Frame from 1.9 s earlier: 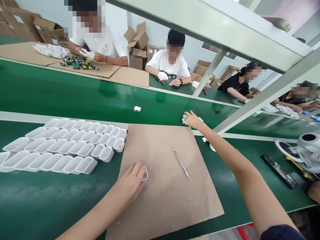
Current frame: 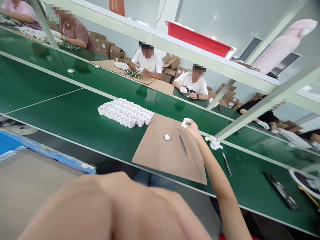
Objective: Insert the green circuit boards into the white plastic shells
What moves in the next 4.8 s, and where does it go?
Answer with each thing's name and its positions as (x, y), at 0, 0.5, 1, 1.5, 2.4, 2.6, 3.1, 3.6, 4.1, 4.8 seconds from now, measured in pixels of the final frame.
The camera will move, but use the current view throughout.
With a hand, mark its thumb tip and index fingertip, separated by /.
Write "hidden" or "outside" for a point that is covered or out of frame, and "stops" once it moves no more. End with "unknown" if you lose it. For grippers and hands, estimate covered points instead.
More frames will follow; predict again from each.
white plastic shell: hidden hidden hidden (188, 116) (188, 120) (190, 119) (192, 118) (194, 119) (189, 121) (184, 125)
green circuit board with white top: (185, 124) (186, 140) (186, 128) (186, 129) (185, 130) (184, 132) (183, 133) (183, 133) (181, 133) (181, 131)
right hand: (182, 122)/(183, 120) (185, 136)/(183, 135) (181, 136)/(183, 132) (180, 146)/(186, 134) (180, 144)/(185, 134) (180, 145)/(183, 136) (179, 144)/(183, 136) (179, 142)/(183, 134) (177, 148)/(178, 139) (186, 141)/(186, 137)

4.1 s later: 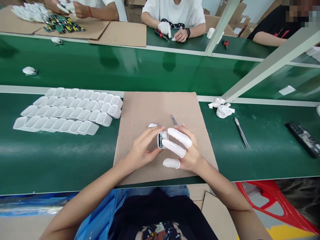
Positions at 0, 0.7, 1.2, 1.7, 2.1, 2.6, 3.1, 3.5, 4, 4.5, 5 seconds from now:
white plastic shell: (162, 140) (156, 139) (164, 137) (172, 141) (163, 142) (157, 135) (180, 85) (183, 84) (196, 76) stops
white plastic shell: (92, 129) (92, 129) (92, 129) (92, 129) (92, 129) (92, 129) (92, 128) (91, 127) (136, 146) (153, 128) (157, 149)
green circuit board with white top: (162, 140) (160, 141) (168, 143) (169, 146) (162, 145) (166, 140) hidden hidden hidden hidden hidden
green circuit board with white top: (153, 125) (153, 125) (153, 125) (153, 125) (153, 125) (153, 125) (153, 125) (153, 125) (154, 126) (168, 129) (158, 152)
left hand: (162, 143)/(167, 128) (161, 143)/(163, 128) (166, 146)/(169, 133) (167, 149)/(171, 134) (166, 153)/(165, 132) (165, 149)/(164, 128) (114, 128)/(115, 122) (83, 133)/(90, 132) (135, 152)/(136, 150) (155, 141)/(154, 123) (158, 150)/(160, 134)
right hand: (164, 163)/(163, 145) (177, 145)/(176, 142) (174, 139)/(169, 141) (175, 138)/(173, 141) (174, 158)/(173, 151) (169, 150)/(166, 139) (177, 89)/(180, 82) (170, 94)/(169, 84) (157, 128)/(155, 134) (163, 136)/(164, 125) (156, 162)/(158, 151)

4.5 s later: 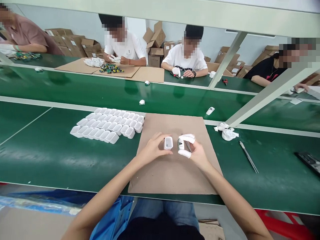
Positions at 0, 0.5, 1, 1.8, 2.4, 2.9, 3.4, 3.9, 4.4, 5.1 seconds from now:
white plastic shell: (169, 143) (172, 155) (173, 155) (173, 156) (173, 157) (173, 157) (172, 154) (172, 153) (169, 148) (159, 151)
green circuit board with white top: (181, 144) (175, 160) (174, 160) (174, 158) (174, 160) (173, 158) (173, 156) (172, 154) (168, 150) (160, 153)
green circuit board with white top: (142, 102) (142, 102) (142, 102) (142, 102) (142, 102) (142, 102) (142, 102) (142, 102) (142, 102) (165, 137)
left hand: (170, 153)/(170, 138) (174, 160)/(177, 145) (175, 160)/(178, 147) (175, 160)/(179, 147) (175, 162)/(179, 148) (175, 161)/(179, 148) (176, 162)/(177, 146) (175, 161)/(177, 146) (173, 155)/(171, 141) (164, 164)/(162, 139)
right hand: (178, 149)/(179, 140) (173, 168)/(177, 156) (172, 165)/(176, 155) (173, 162)/(175, 153) (173, 167)/(175, 158) (171, 164)/(174, 152) (170, 173)/(173, 159) (172, 165)/(172, 155) (190, 126)/(190, 120) (164, 140)/(166, 136)

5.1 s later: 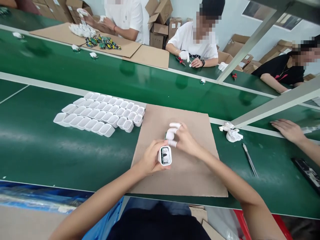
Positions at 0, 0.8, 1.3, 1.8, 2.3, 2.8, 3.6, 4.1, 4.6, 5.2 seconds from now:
white plastic shell: (166, 156) (173, 164) (173, 165) (173, 165) (173, 166) (174, 159) (236, 112) stops
white plastic shell: (129, 126) (129, 126) (129, 126) (129, 126) (129, 126) (129, 126) (127, 130) (152, 152) (152, 152) (150, 150)
green circuit board with white top: (166, 156) (176, 164) (176, 165) (176, 165) (175, 166) (177, 160) hidden hidden hidden hidden
green circuit board with white top: (170, 136) (163, 149) (163, 149) (163, 149) (163, 149) (163, 149) (163, 149) (173, 150) (167, 156) (166, 158)
left hand: (170, 171)/(169, 142) (178, 180)/(182, 155) (178, 180)/(182, 158) (177, 181)/(183, 160) (177, 180)/(179, 158) (177, 172)/(178, 150) (126, 133)/(129, 135) (152, 159)/(156, 147) (154, 159)/(157, 150) (153, 155)/(154, 146)
right hand: (167, 137)/(169, 133) (180, 173)/(177, 173) (181, 173)/(178, 173) (181, 174)/(177, 176) (177, 172)/(174, 174) (175, 163)/(176, 150) (172, 130)/(173, 121) (174, 154)/(172, 152) (171, 160)/(163, 154) (168, 162)/(168, 160)

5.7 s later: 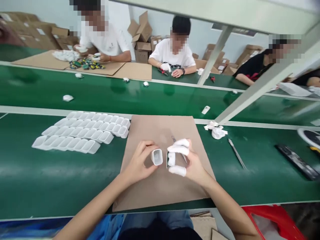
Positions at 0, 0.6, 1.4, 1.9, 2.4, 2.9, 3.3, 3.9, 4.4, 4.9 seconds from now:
white plastic shell: (158, 157) (146, 159) (156, 156) (159, 157) (160, 155) (159, 155) (160, 155) (161, 155) (160, 154) (157, 151)
green circuit board with white top: (170, 159) (170, 156) (163, 165) (161, 167) (162, 165) (162, 164) (161, 163) (162, 163) (161, 163) (159, 159)
left hand: (159, 158)/(162, 148) (163, 167)/(149, 159) (161, 164)/(162, 150) (162, 166)/(164, 154) (162, 165)/(164, 153) (162, 165)/(164, 153) (162, 166)/(165, 153) (163, 167)/(165, 152) (163, 166)/(165, 152) (163, 164)/(165, 145)
right hand: (167, 164)/(168, 150) (171, 162)/(169, 147) (163, 173)/(163, 157) (163, 174)/(161, 160) (163, 171)/(163, 159) (163, 170)/(164, 159) (164, 167)/(163, 156) (163, 167)/(162, 157) (161, 178)/(162, 155) (160, 173)/(160, 162)

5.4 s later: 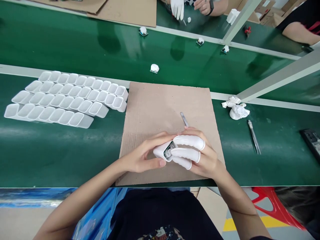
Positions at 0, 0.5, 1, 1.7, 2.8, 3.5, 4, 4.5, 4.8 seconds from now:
white plastic shell: (165, 151) (165, 151) (181, 109) (278, 76) (278, 76) (278, 76) (278, 76) (278, 76) hidden
white plastic shell: (86, 121) (86, 121) (86, 121) (80, 119) (152, 149) (162, 137) (173, 146) (173, 151) (172, 149)
green circuit board with white top: (154, 68) (154, 68) (154, 68) hidden (174, 169) (210, 159) hidden (205, 159) (198, 153)
left hand: (170, 162)/(184, 135) (162, 157)/(178, 144) (160, 135)/(162, 120) (74, 125)/(85, 121) (152, 158)/(155, 152) (173, 140)/(166, 135) (173, 151)/(181, 135) (174, 153)/(184, 138) (175, 153)/(183, 136)
right hand: (175, 157)/(172, 154) (173, 155)/(168, 155) (179, 104)/(181, 96) (183, 68)/(188, 64) (171, 152)/(166, 137) (189, 147)/(188, 131) (185, 158)/(192, 143) (178, 165)/(182, 153) (175, 161)/(180, 147)

